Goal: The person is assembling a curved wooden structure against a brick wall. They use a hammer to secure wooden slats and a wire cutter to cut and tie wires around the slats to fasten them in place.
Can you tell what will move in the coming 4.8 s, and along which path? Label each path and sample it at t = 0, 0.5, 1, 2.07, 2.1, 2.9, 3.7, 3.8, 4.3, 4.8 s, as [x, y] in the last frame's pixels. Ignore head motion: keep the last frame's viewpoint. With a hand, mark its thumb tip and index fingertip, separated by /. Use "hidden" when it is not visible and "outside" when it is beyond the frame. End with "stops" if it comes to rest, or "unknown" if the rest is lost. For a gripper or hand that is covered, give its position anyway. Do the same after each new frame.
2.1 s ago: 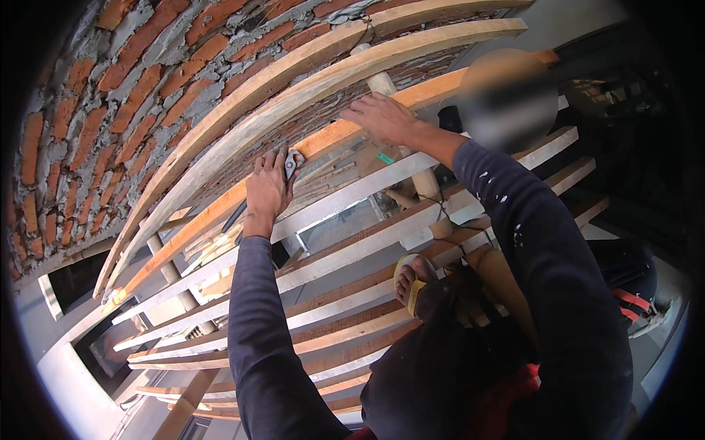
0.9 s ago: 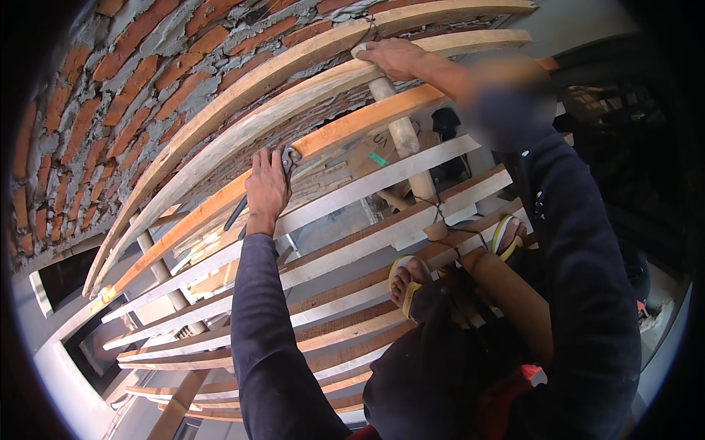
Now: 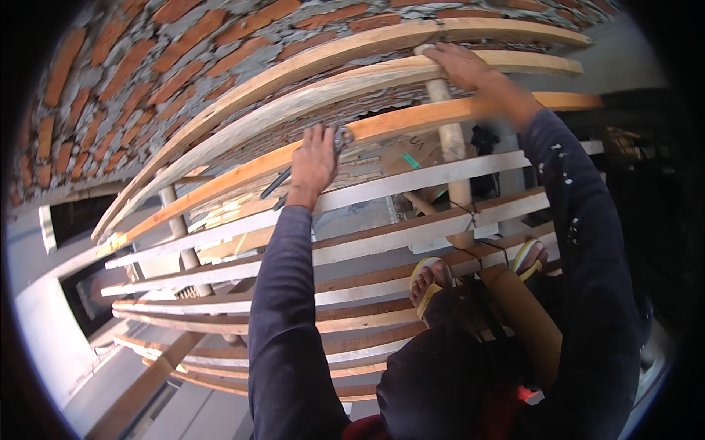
metal pincers with black and yellow handles: [334, 144] [331, 136] [328, 136] [320, 128] [320, 123] [472, 156] [474, 169] [477, 172] [474, 161] [470, 161]
orange-brown wooden slat: [331, 139] [304, 143] [334, 136] [334, 128] [336, 126] [294, 134] stops
white wooden slat: [347, 196] [347, 196] [347, 196] [347, 196] [347, 196] [347, 196] [298, 205] [301, 207] [305, 198] [307, 201]
pale weathered wooden slat: [303, 100] [281, 110] stops
left hand: [337, 151]/[331, 130] [336, 141]/[335, 122] [336, 141]/[328, 124] [328, 137]/[321, 117] [330, 133]/[322, 115] [301, 226]/[298, 219] [236, 213]/[218, 239] [239, 213]/[219, 234] [235, 210]/[219, 234] [234, 209]/[219, 237]
right hand: [449, 65]/[427, 50] [437, 87]/[424, 68] [442, 139]/[430, 110] [457, 102]/[452, 81] [459, 101]/[455, 78] [500, 172]/[490, 150] [503, 173]/[483, 156] [505, 175]/[485, 158] [503, 168]/[481, 147] [503, 171]/[482, 150]

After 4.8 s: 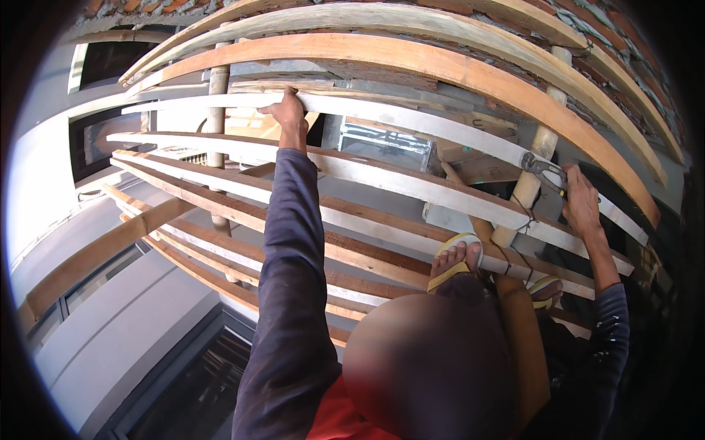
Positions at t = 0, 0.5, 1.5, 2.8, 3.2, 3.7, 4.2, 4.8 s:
metal pincers with black and yellow handles: [552, 172] [549, 173] [548, 175] [389, 219] [384, 216] [409, 220] hidden hidden
white wooden slat: [380, 113] [396, 113] [412, 120] stops
left hand: [293, 88]/[261, 110] [291, 86]/[268, 101] [288, 89]/[262, 104] [370, 222]/[379, 219] [359, 219]/[358, 210] [366, 205]/[352, 192] unknown
right hand: [574, 200]/[569, 170] [570, 197]/[568, 170] [568, 197]/[567, 178] [426, 272]/[417, 241] [472, 251]/[468, 237] [504, 221]/[498, 204] unknown

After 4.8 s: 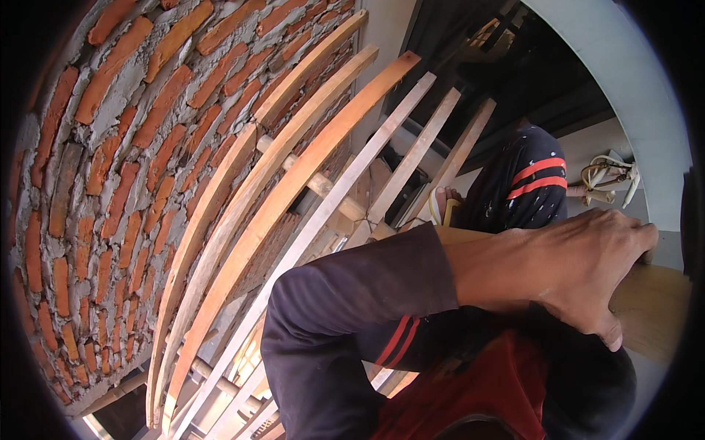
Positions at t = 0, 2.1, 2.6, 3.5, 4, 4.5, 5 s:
left hand: [601, 337]/[628, 253] [532, 175]/[518, 131] [426, 322]/[387, 294] [457, 343]/[432, 334] [465, 335]/[435, 332] [480, 357]/[458, 349] [475, 369]/[449, 362]

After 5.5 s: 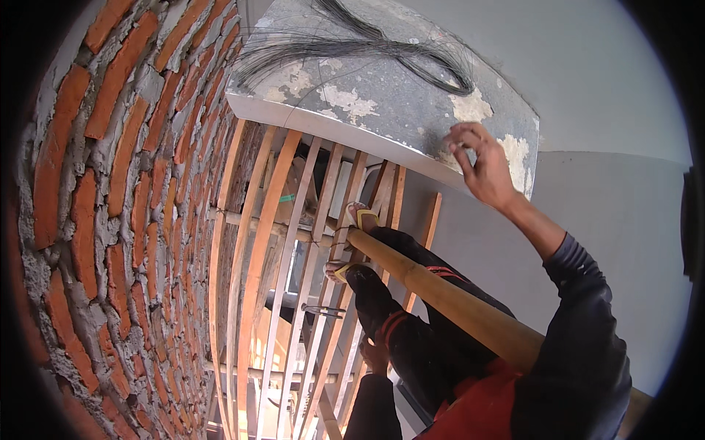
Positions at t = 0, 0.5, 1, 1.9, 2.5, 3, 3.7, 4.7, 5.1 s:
metal pincers with black and yellow handles: [322, 310] [322, 310] [322, 310] [318, 309] [330, 310] [295, 390] [331, 344] [340, 401] [377, 382]
bundle of dark tie wires: [380, 48] [391, 50] [514, 80] [384, 234] [345, 264] [276, 351] [297, 304] [302, 367] [337, 348]
left hand: [380, 333]/[368, 335] [366, 338]/[355, 337] [367, 323]/[360, 313] [321, 303]/[314, 316] [325, 304]/[327, 301] [278, 367]/[284, 351] [329, 318]/[311, 315] [339, 382]/[325, 380] [384, 367]/[377, 360]
right hand: [457, 149]/[452, 139] [468, 97]/[465, 84] [536, 163]/[553, 143] [436, 226]/[435, 204] [392, 277]/[389, 258] [314, 366]/[297, 357] [444, 416]/[431, 410] unknown

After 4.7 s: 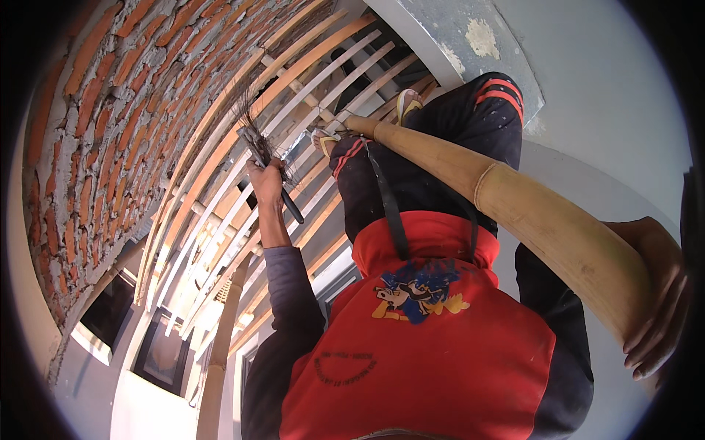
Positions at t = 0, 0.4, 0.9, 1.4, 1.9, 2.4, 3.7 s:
metal pincers with black and yellow handles: [268, 170] [308, 167] [348, 159] [399, 83] [366, 90] [339, 98] [537, 169]
bundle of dark tie wires: [257, 137] [296, 126] [330, 123] [386, 89] [356, 141] [366, 151] [526, 138]
left hand: [277, 161]/[267, 157] [321, 165]/[319, 159] [361, 154]/[351, 147] [419, 114]/[405, 108] [402, 119]/[367, 113] [382, 112]/[347, 114] [531, 147]/[524, 147]
right hand: [549, 373]/[474, 421] [385, 283]/[327, 310] [507, 352]/[485, 382] unknown

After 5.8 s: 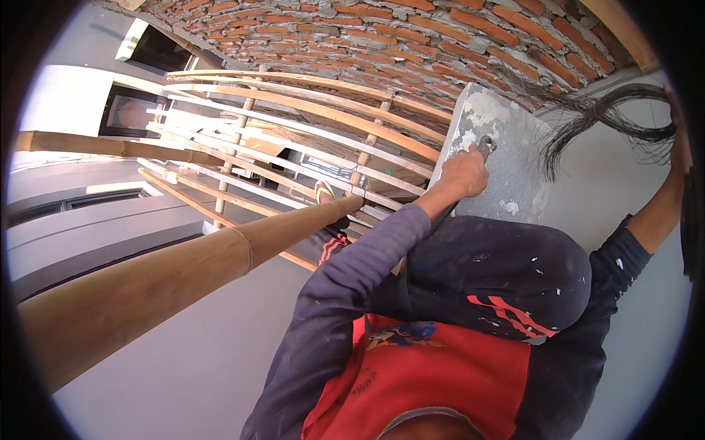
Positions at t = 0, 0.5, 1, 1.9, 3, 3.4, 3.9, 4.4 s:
metal pincers with black and yellow handles: [478, 157] [498, 185] [489, 183] [484, 178] stops
bundle of dark tie wires: hidden hidden [509, 69] [364, 165] [366, 176] [382, 178] [385, 177] [353, 163]
left hand: [484, 172]/[469, 159] [509, 178]/[506, 170] [509, 181]/[507, 169] [391, 186]/[384, 170] [392, 201]/[385, 183] [410, 203]/[400, 181] [407, 194]/[376, 174] [383, 174]/[353, 165]

